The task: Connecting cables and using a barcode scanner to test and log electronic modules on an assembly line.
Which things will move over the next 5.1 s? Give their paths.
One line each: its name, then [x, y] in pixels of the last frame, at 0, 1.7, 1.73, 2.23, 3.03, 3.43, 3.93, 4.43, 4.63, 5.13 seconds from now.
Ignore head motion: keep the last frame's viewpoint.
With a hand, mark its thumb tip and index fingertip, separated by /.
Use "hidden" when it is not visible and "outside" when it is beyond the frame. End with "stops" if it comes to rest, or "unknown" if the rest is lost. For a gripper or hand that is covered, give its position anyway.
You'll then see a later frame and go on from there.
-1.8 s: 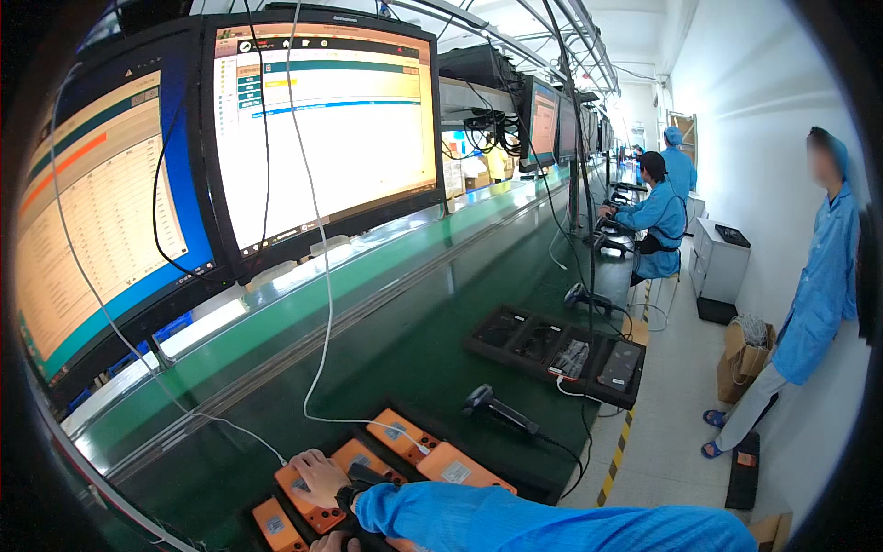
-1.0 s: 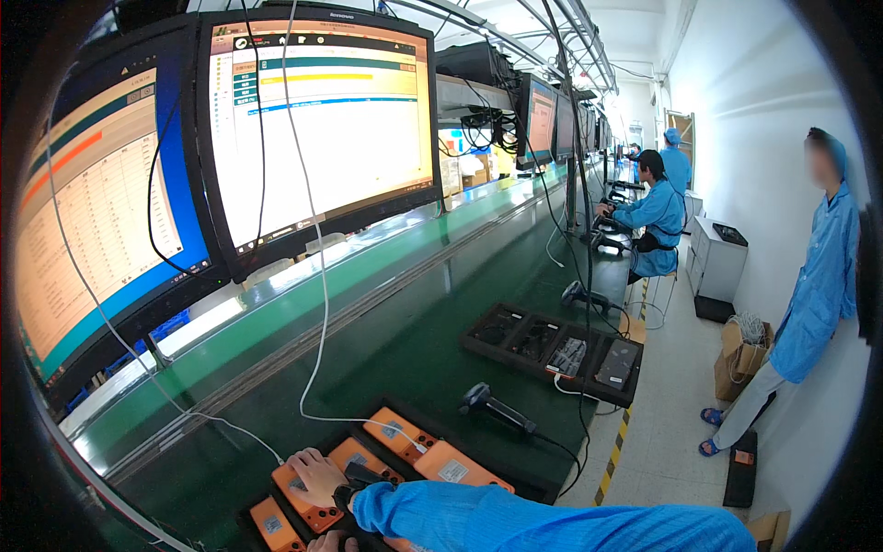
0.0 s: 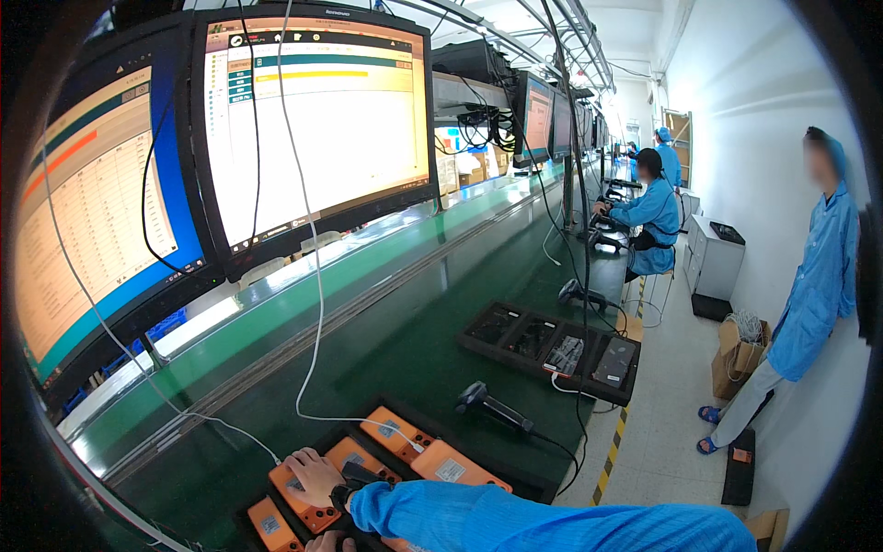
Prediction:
white USB cable: [120, 341] [120, 341] [120, 341] [120, 341] [120, 341] [120, 341] [120, 341] [126, 354] [123, 352] [78, 368]
right hand: [292, 489]/[289, 465] [299, 484]/[300, 457] [300, 485]/[300, 457] [299, 482]/[295, 458] [280, 461]/[299, 457] [278, 458]/[295, 457] [282, 467]/[290, 468] [283, 467]/[286, 467] [283, 467]/[285, 462] [270, 459]/[280, 463]

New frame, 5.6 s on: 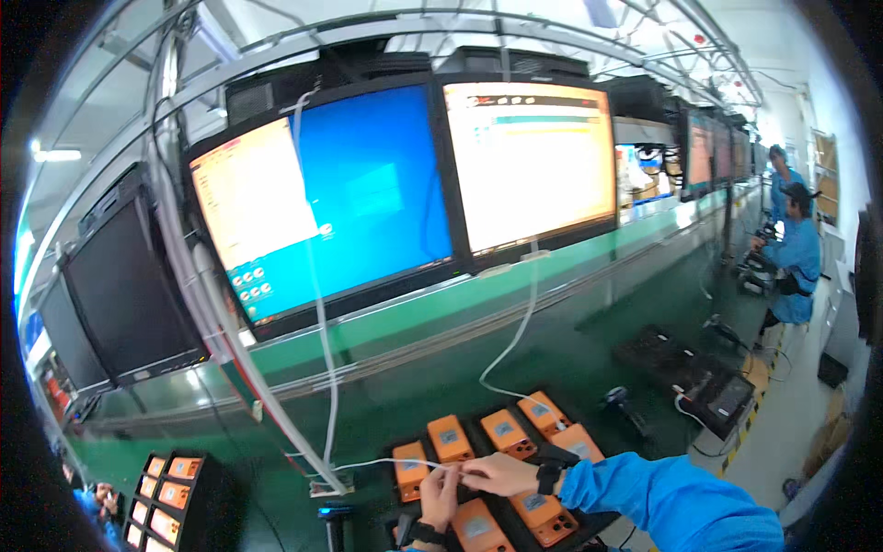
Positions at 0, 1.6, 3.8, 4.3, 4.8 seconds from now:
white USB cable: [322, 317] [311, 369] [347, 293] stops
left hand: [450, 468]/[460, 466] outside [537, 546]/[519, 545] [544, 545]/[524, 546] [544, 542]/[528, 544]
right hand: [464, 479]/[465, 476] [609, 125]/[607, 119] unknown

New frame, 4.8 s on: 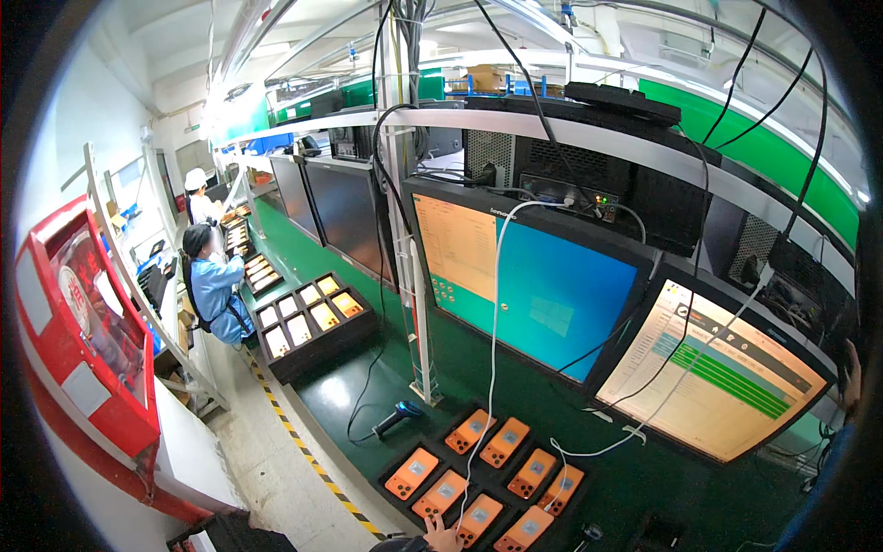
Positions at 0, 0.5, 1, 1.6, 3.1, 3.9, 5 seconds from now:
white USB cable: [494, 352] [491, 347] [491, 348] [486, 353] [483, 353] [481, 355] [452, 329]
left hand: [460, 536]/[457, 527] [461, 532]/[454, 523] [457, 535]/[453, 517] [455, 534]/[452, 525] [452, 533]/[450, 514] [452, 530]/[450, 513] [447, 488]/[443, 472]

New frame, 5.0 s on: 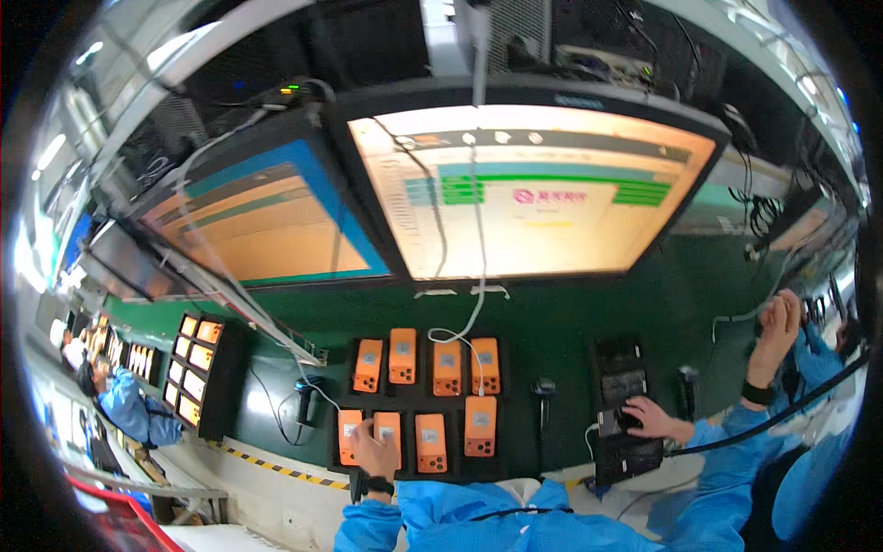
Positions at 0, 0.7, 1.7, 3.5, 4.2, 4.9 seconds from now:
white USB cable: [483, 276] hidden [501, 298] [608, 297] stops
orange smartphone: [480, 425] [480, 425] [483, 428] [437, 403] [430, 432] [470, 440]
black tray of four orange phones: [425, 364] [425, 364] [425, 364] [434, 371] [438, 357] [441, 311]
left hand: [384, 434]/[369, 424] [460, 417]/[452, 401] [481, 429]/[478, 423] [430, 407]/[431, 402] [416, 434]/[418, 429] [456, 434]/[462, 432]
right hand: [781, 301]/[780, 293] [707, 413]/[690, 405] [497, 398]/[485, 408] [487, 373]/[502, 368] [513, 327]/[527, 321] [553, 402]/[566, 404]

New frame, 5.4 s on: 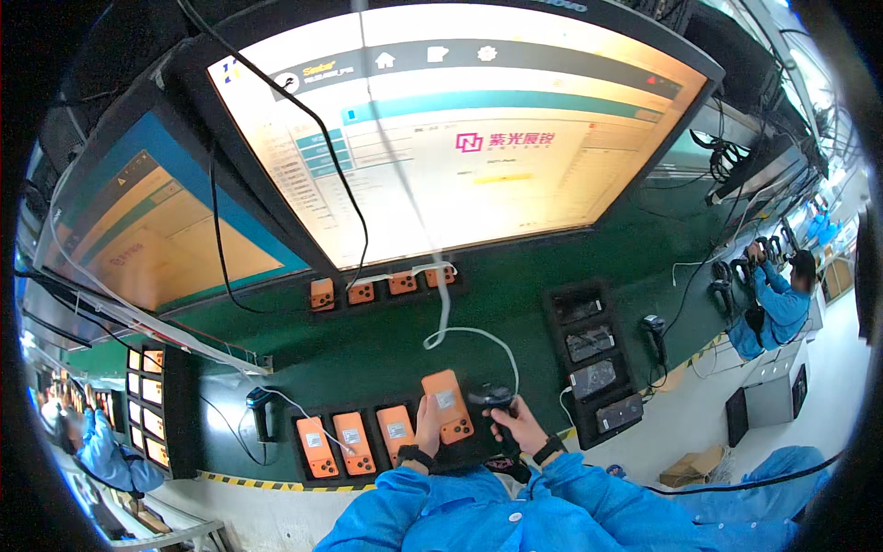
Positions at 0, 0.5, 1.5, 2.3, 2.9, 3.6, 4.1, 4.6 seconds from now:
white USB cable: [152, 320] [152, 320] [152, 320] [152, 320] [152, 320] [185, 305] [147, 307] [155, 318]
orange smartphone: [447, 404] [454, 395] [451, 419] [455, 425] [449, 426] [445, 410] stops
black barcode scanner: [495, 407] [493, 412] [508, 381] stops
blue and black barcode scanner: [258, 411] [258, 411] [258, 411] [258, 411] [258, 411] [258, 411] [269, 410] [314, 463]
left hand: [429, 397]/[440, 391] [440, 396]/[453, 391] [454, 423]/[450, 413] [459, 431]/[458, 418] [432, 428]/[421, 413] [340, 417]/[342, 417] [288, 426]/[271, 420] [330, 470]/[331, 478]
right hand: [494, 411]/[499, 405] [493, 418]/[495, 404] [479, 385]/[474, 390] [462, 413]/[459, 406] [452, 406]/[452, 396] [370, 448]/[370, 438] [387, 428]/[390, 441] [418, 415]/[423, 428]

